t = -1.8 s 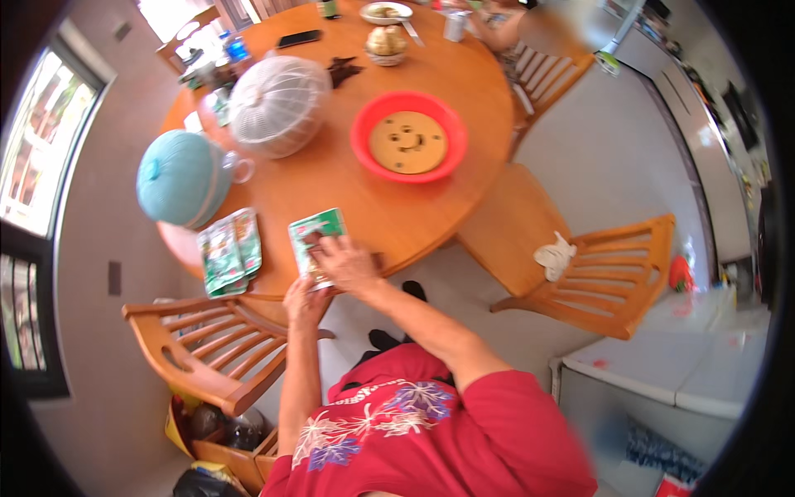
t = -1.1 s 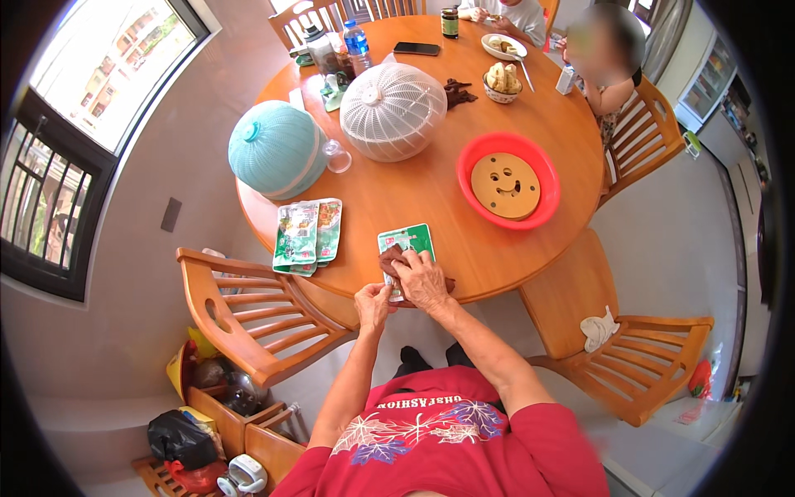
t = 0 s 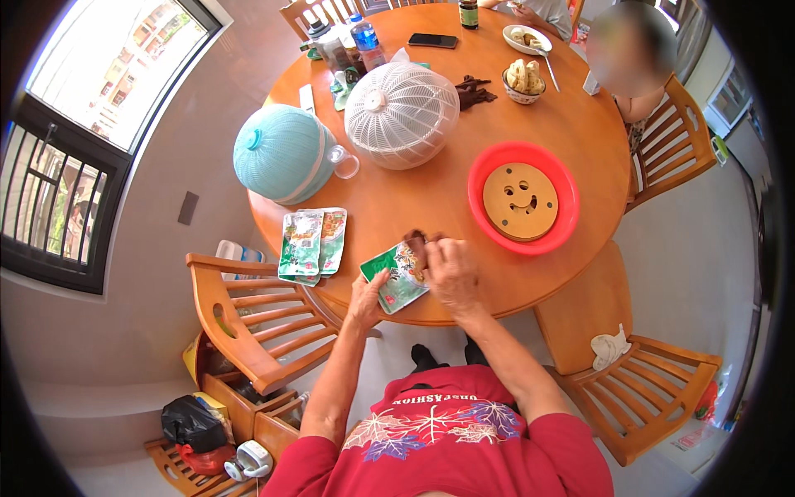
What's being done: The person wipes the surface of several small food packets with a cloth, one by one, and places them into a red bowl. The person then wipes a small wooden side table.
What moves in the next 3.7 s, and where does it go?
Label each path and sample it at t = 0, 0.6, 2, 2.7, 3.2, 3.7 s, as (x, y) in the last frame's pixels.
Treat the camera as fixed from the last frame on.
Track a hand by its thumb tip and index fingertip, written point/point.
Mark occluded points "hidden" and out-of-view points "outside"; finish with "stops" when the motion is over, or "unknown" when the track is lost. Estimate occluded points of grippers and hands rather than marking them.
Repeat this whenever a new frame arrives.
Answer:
brown cloth: (419, 247) (418, 239) (383, 276) (372, 289) (400, 259) (468, 268)
left hand: (387, 270)/(387, 264) (378, 283)/(386, 277) (361, 279)/(382, 271) (357, 280)/(384, 272) (363, 275)/(389, 267) (377, 280)/(379, 266)
right hand: (429, 262)/(430, 248) (414, 248)/(411, 239) (380, 298)/(374, 287) (378, 305)/(370, 289) (411, 273)/(402, 260) (474, 280)/(470, 262)

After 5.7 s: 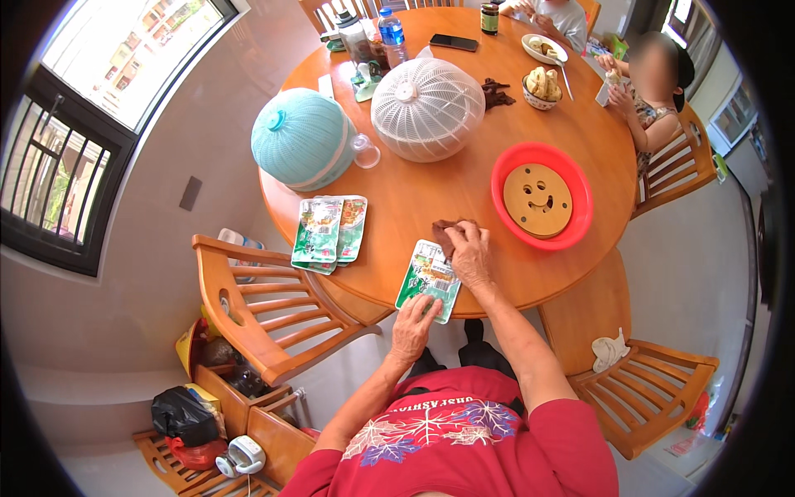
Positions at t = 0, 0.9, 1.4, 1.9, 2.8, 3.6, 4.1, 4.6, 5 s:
brown cloth: (447, 235) (439, 266) (441, 215) (412, 239) (447, 213) (412, 278) (440, 211) (428, 281) (403, 286)
green and white food packet: (430, 281) (427, 247) (431, 257) (435, 267) (435, 257) (435, 252) (433, 258) stops
left hand: (429, 319)/(439, 303) (450, 300)/(440, 274) unknown
right hand: (456, 242)/(449, 229) (458, 282)/(445, 269) (449, 224)/(441, 213) (419, 248)/(408, 244) (450, 223)/(445, 212) (422, 279)/(411, 271) (455, 219)/(443, 206) (436, 287)/(426, 281) (411, 287)/(404, 274)

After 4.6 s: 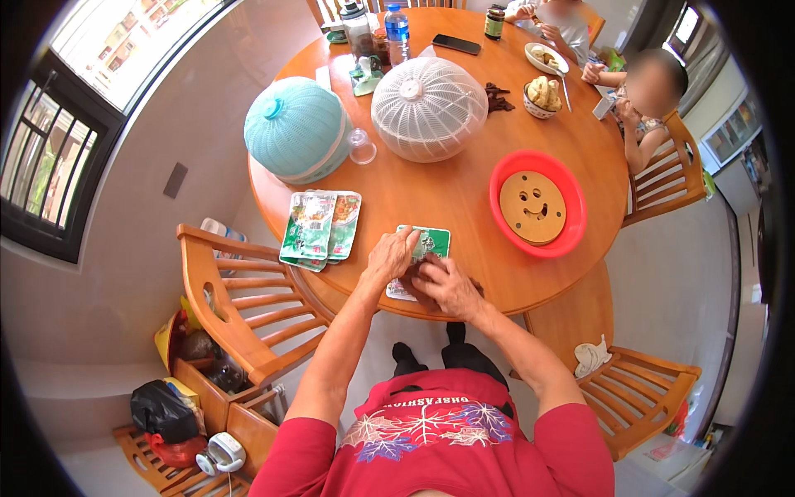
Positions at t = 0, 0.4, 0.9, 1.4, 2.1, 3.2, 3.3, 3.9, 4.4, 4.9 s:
brown cloth: (422, 282) (396, 286) (429, 291) (438, 212) (426, 245) (408, 247) (401, 257) (483, 291) (490, 296) (486, 289)
green and white food packet: (421, 258) (427, 260) (424, 255) (422, 265) (419, 265) (419, 265) (418, 265) (460, 239) (533, 206) (536, 209)
left hand: (413, 242)/(413, 228) (414, 235)/(419, 224) (421, 270)/(416, 239) (426, 281)/(418, 258) (422, 277)/(418, 264) (383, 254)/(409, 256) (372, 252)/(410, 254) (438, 240)/(443, 232) (524, 207)/(522, 196) (320, 243)/(310, 256)
right hand: (430, 289)/(420, 282) (403, 287)/(397, 274) (440, 297)/(425, 287) (444, 235)/(438, 220) (438, 260)/(429, 243) (412, 265)/(402, 253) (408, 279)/(397, 268) (495, 300)/(484, 290) (494, 295)/(487, 283) (497, 294)/(489, 284)

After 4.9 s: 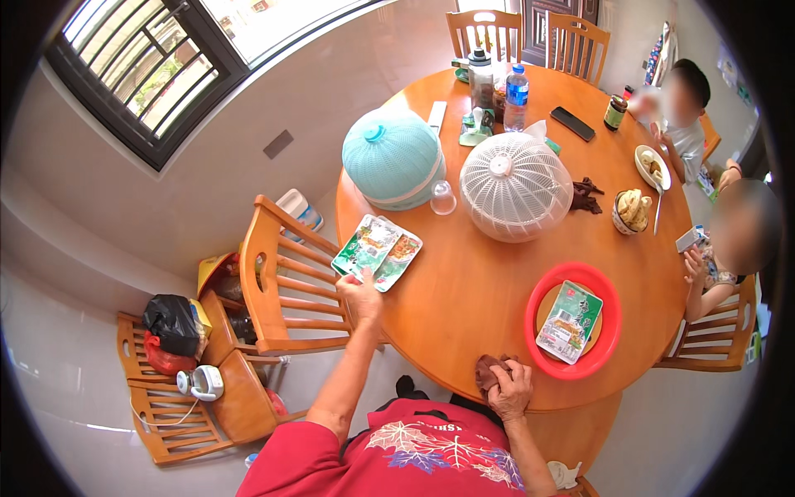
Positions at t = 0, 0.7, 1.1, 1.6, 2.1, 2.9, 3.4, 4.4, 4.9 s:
brown cloth: (491, 373) (496, 368) (431, 332) (470, 307) (422, 318) (450, 332) (417, 320) (431, 317) (493, 330)
green and white food packet: (366, 247) (414, 272) (452, 325) (441, 328) (456, 321) (446, 324) (452, 326) (452, 323) (446, 326)
left hand: (371, 265)/(359, 272) (391, 280)/(384, 284) (423, 328)/(424, 328) (425, 332)/(429, 331) (424, 330)/(431, 327) (426, 331)/(433, 328) (428, 332)/(433, 325) (427, 330)/(434, 326) (427, 325)/(434, 321)
right hand: (499, 382)/(495, 369) (508, 375)/(507, 362) (442, 342)/(441, 331) (475, 312)/(477, 304) (426, 327)/(423, 319) (451, 346)/(450, 327) (420, 332)/(415, 322) (433, 329)/(431, 314) (495, 341)/(502, 325)

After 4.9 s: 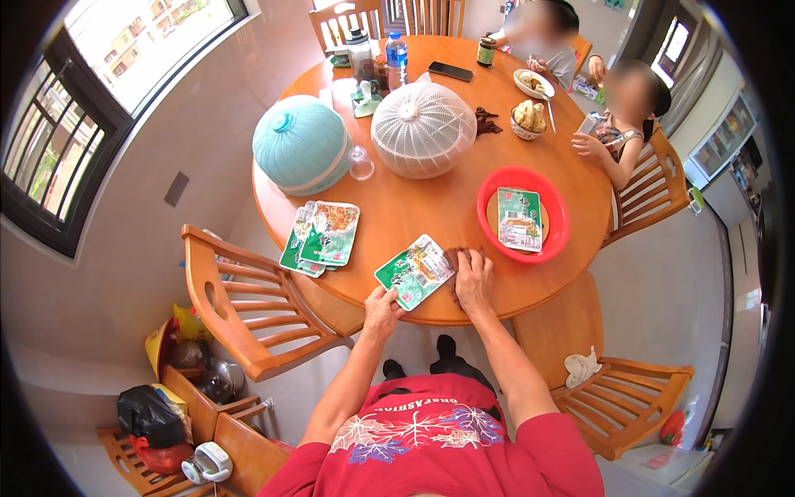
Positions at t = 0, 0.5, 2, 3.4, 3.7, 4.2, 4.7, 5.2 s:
brown cloth: (455, 261) (475, 280) (449, 297) (444, 304) (469, 263) (413, 256) (421, 272) (441, 249)
green and white food packet: (415, 271) (431, 273) (434, 286) (428, 283) (418, 277) (429, 276) stops
left hand: (393, 284)/(397, 278) (417, 299)/(422, 289) (422, 321)/(433, 304) (429, 260)/(424, 246) (392, 269)/(388, 276) (400, 284)/(398, 286) stops
right hand: (461, 269)/(461, 253) (483, 284)/(482, 266) (452, 314)/(455, 294) (452, 319)/(441, 310) (463, 277)/(458, 267) (421, 264)/(421, 254) (435, 279)/(431, 264) (436, 264)/(433, 251)

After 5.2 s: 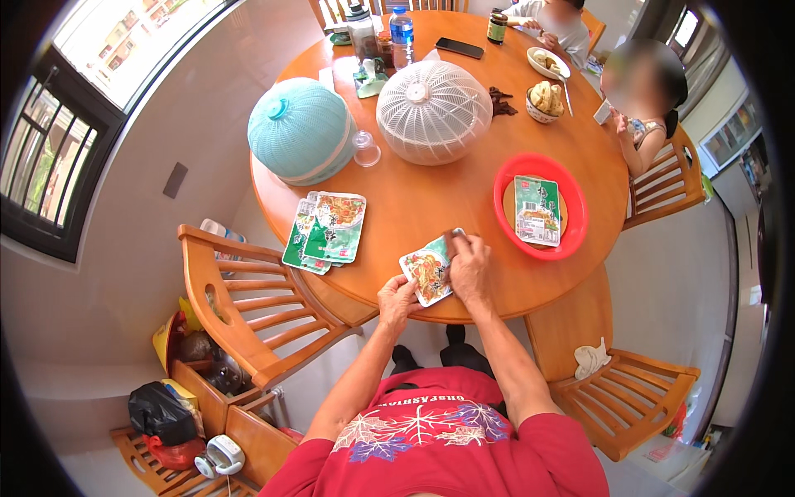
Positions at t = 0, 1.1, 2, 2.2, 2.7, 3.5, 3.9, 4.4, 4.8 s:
brown cloth: (453, 242) (449, 243) (461, 248) (419, 276) (434, 270) (424, 288) (452, 261) (461, 257) (491, 277)
left hand: (414, 278)/(413, 277) (412, 276)/(410, 274) (413, 277)/(413, 275) (407, 279)/(409, 277) (412, 278)/(411, 275) (409, 278)/(409, 276) (409, 279)/(409, 274) (409, 284)/(408, 277) (398, 282)/(393, 271)
right hand: (448, 258)/(445, 245) (454, 253)/(454, 237) (457, 261)/(456, 247) (420, 296)/(412, 277) (436, 279)/(433, 262) (428, 301)/(422, 287) (449, 273)/(448, 263) (467, 267)/(464, 254) (495, 287)/(494, 272)

